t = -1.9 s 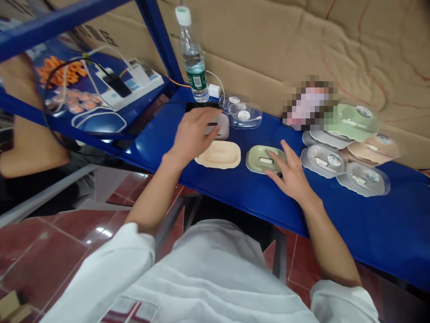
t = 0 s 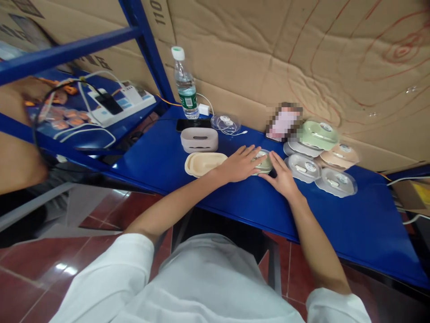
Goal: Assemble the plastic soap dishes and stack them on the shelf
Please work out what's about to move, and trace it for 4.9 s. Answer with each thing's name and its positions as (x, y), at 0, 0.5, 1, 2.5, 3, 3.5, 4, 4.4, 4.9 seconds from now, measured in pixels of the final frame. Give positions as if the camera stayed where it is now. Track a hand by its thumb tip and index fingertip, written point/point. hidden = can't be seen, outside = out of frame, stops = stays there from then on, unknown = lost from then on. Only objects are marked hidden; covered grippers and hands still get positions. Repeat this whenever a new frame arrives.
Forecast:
green slotted soap dish shell: (261, 161) (259, 162) (258, 162) (309, 163) stops
clear lid with sticker: (260, 158) (259, 157) (258, 158) (312, 159) stops
cream soap dish tray: (208, 164) (208, 164) (208, 164) (208, 164) (208, 164) (208, 164) (208, 164) (238, 186) (237, 190)
gray slotted soap dish shell: (200, 137) (200, 137) (200, 137) (200, 137) (200, 137) (202, 137) (187, 135) (227, 185) (243, 198)
clear lid with sticker: (226, 123) (226, 123) (226, 123) (229, 122) (233, 132) (255, 161) (258, 159) stops
left hand: (258, 170)/(264, 157) (255, 172)/(263, 157) (252, 170)/(260, 156) (227, 136)/(230, 111) (238, 135)/(239, 129) (215, 149)/(216, 133) (190, 152)/(192, 143) (220, 200)/(227, 192) (235, 213)/(248, 202)
right hand: (260, 174)/(268, 151) (260, 174)/(265, 152) (260, 173)/(265, 152) (303, 177)/(325, 156) (255, 174)/(253, 156) (264, 171)/(259, 158) (235, 185)/(227, 170) (249, 204)/(243, 200) (254, 216)/(248, 201)

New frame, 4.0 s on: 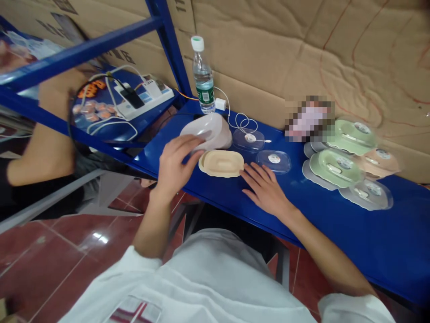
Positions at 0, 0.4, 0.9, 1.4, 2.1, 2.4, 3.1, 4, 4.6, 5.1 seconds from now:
cream soap dish tray: (223, 162) (253, 188) (254, 192) (254, 196) hidden hidden hidden hidden hidden hidden
cream soap dish tray: (202, 163) (202, 163) (202, 163) (202, 163) (202, 163) (202, 163) (202, 163) (202, 163) (202, 163) (216, 161)
gray slotted soap dish shell: (203, 132) (241, 187) (256, 201) (252, 185) (253, 175) (252, 173) (246, 175) (247, 183) (340, 204) (381, 186)
clear lid with sticker: (273, 161) (273, 161) (273, 161) (273, 161) (273, 161) (273, 161) (275, 158) (249, 180) (349, 205) (388, 182)
left hand: (205, 150)/(207, 141) (233, 201)/(241, 194) (247, 215)/(261, 205) (239, 205)/(249, 195) (243, 190)/(250, 185) (242, 187)/(248, 180) (238, 191)/(241, 173) (242, 199)/(242, 170) (242, 200)/(248, 180) (207, 178)/(214, 168)
right hand: (248, 185)/(241, 169) (262, 207)/(256, 202) (267, 220)/(262, 204) (274, 178)/(275, 157) (263, 192)/(257, 177) (262, 189)/(257, 177) (273, 175)/(278, 155) (256, 199)/(255, 179) (337, 223)/(378, 212) (373, 203)/(417, 183)

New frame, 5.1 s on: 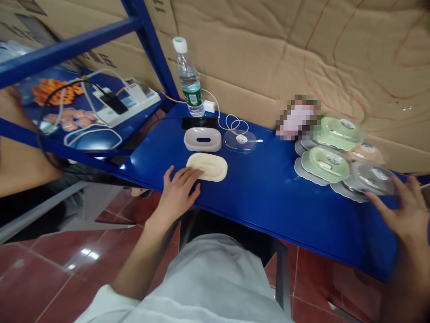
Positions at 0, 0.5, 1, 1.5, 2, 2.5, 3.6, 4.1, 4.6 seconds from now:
cream soap dish tray: (207, 167) (229, 175) (232, 173) hidden hidden hidden hidden hidden hidden
gray slotted soap dish shell: (203, 139) (202, 141) (212, 155) (239, 175) (237, 175) (237, 177) (257, 205) hidden hidden
clear lid with sticker: (240, 140) (240, 140) (240, 140) (240, 140) (243, 140) (238, 173) (259, 203) hidden hidden
left hand: (198, 184)/(205, 173) (206, 163)/(209, 149) (211, 169)/(210, 160) (232, 191)/(237, 181) (236, 151)/(239, 136) (231, 188)/(237, 170) (233, 218)/(243, 193) (236, 209)/(240, 201) (236, 206)/(239, 204)
right hand: (360, 197)/(396, 176) (252, 201)/(245, 183) (250, 197)/(243, 181) (252, 191)/(248, 178) (254, 190)/(257, 168) (252, 195)/(249, 175) (267, 224)/(266, 200) unknown

